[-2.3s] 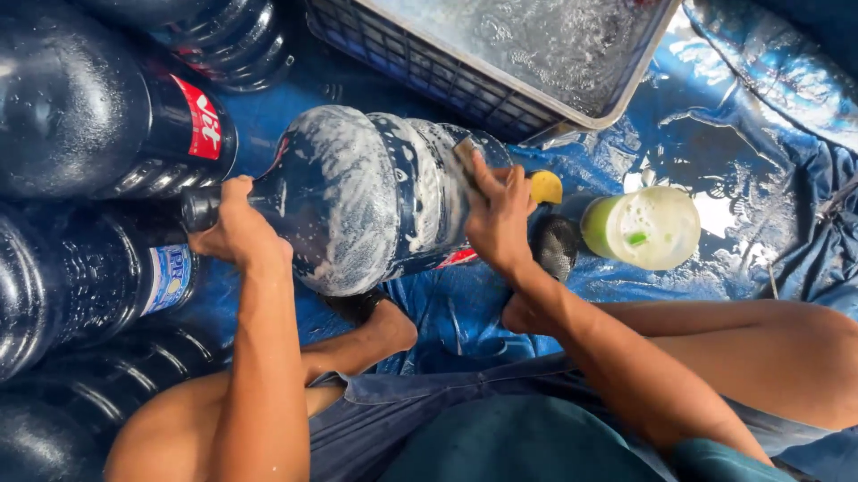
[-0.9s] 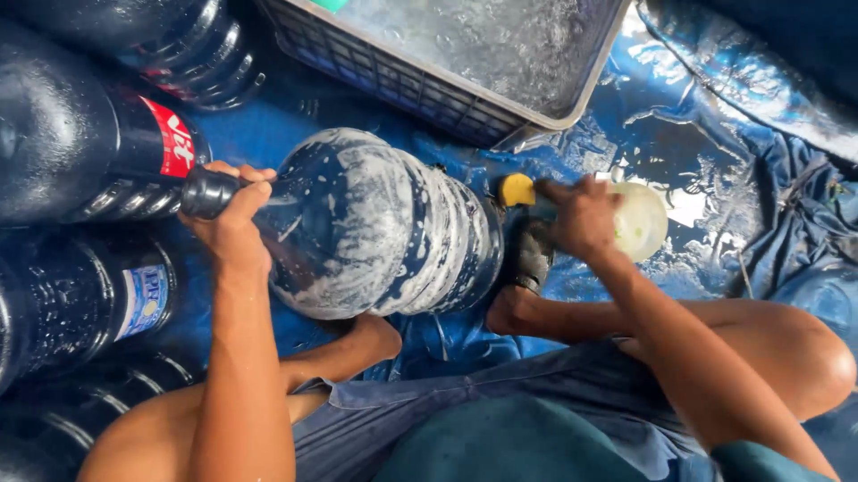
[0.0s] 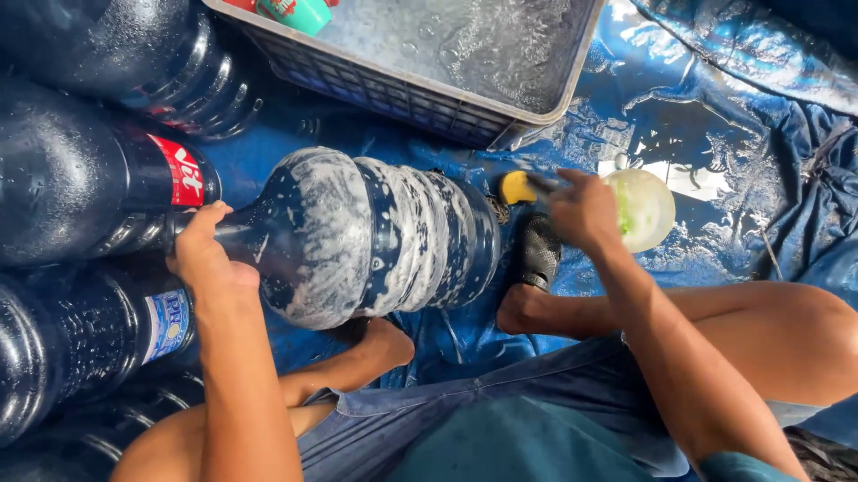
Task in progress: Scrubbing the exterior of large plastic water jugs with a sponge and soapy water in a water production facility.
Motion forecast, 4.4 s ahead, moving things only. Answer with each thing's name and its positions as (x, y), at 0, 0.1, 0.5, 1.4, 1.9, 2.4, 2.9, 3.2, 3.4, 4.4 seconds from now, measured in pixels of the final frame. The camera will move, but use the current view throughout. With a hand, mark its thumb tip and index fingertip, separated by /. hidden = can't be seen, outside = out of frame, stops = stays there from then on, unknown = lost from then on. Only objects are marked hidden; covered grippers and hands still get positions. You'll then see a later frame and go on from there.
large soapy plastic water jug: (355, 237) (358, 233) (342, 225) (341, 216) (340, 219) (339, 219) (339, 227) (342, 229) (340, 230) (350, 248)
small scrubbing sponge: (544, 183) (490, 191) (446, 239) (436, 220) (436, 212) (434, 216) (414, 213) (421, 204) (454, 179) (448, 201)
left hand: (222, 200)/(186, 223) (217, 199)/(186, 230) (213, 214)/(191, 225) (199, 227)/(193, 247) (201, 227)/(194, 246) (196, 227)/(195, 240) (201, 222)/(198, 229) (201, 222)/(191, 228) (204, 216)/(188, 225) (234, 226)/(203, 221)
right hand: (560, 201)/(554, 177) (511, 210)/(502, 181) (432, 269)/(439, 237) (446, 247)/(435, 220) (428, 238)/(435, 201) (449, 239)/(437, 207) (445, 227)/(423, 201) (442, 219)/(449, 205) (464, 215)/(451, 184) (443, 227)/(453, 198)

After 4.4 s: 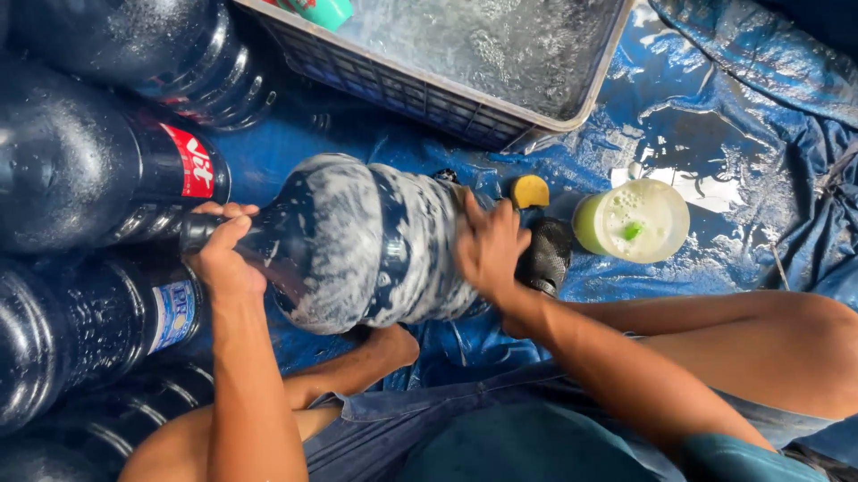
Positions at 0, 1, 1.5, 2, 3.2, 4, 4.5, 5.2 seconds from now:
large soapy plastic water jug: (362, 245) (349, 262) (348, 255) (365, 235) (349, 243) (365, 234) (357, 228) (348, 239)
small scrubbing sponge: (460, 201) (450, 242) (430, 231) (472, 228) (478, 205) (462, 185) (448, 173) (457, 220)
left hand: (248, 220)/(217, 215) (235, 211)/(196, 209) (228, 212)/(192, 216) (248, 217)/(209, 208) (239, 227)/(200, 214) (260, 203)/(216, 196) (237, 224)/(205, 201) (227, 233)/(196, 210)
right hand: (454, 227)/(464, 198) (466, 266)/(456, 234) (452, 266)/(441, 230) (461, 258)/(475, 220) (483, 239)/(478, 206) (466, 216)/(465, 187) (469, 205)/(453, 171) (474, 249)/(467, 211)

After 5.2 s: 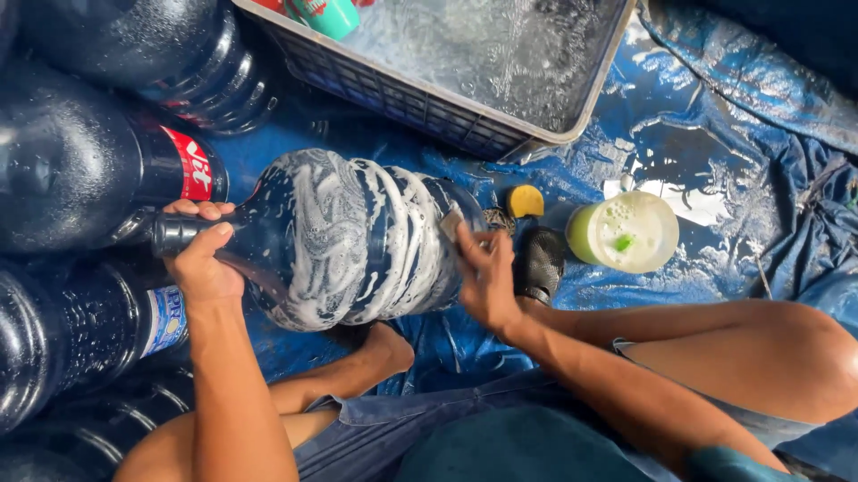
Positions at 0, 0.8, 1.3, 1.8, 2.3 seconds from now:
large soapy plastic water jug: (342, 241) (348, 230) (341, 241) (341, 252) (350, 257)
small scrubbing sponge: (452, 225) (446, 192) (452, 232) (430, 207) (449, 207)
left hand: (219, 232)/(187, 207) (227, 196)/(187, 204) (225, 208)/(187, 209) (234, 219)/(195, 210) (246, 222)/(206, 208)
right hand: (467, 254)/(462, 217) (439, 226)/(444, 196) (460, 259)/(459, 222) (446, 235)/(437, 201) (457, 220)/(445, 197)

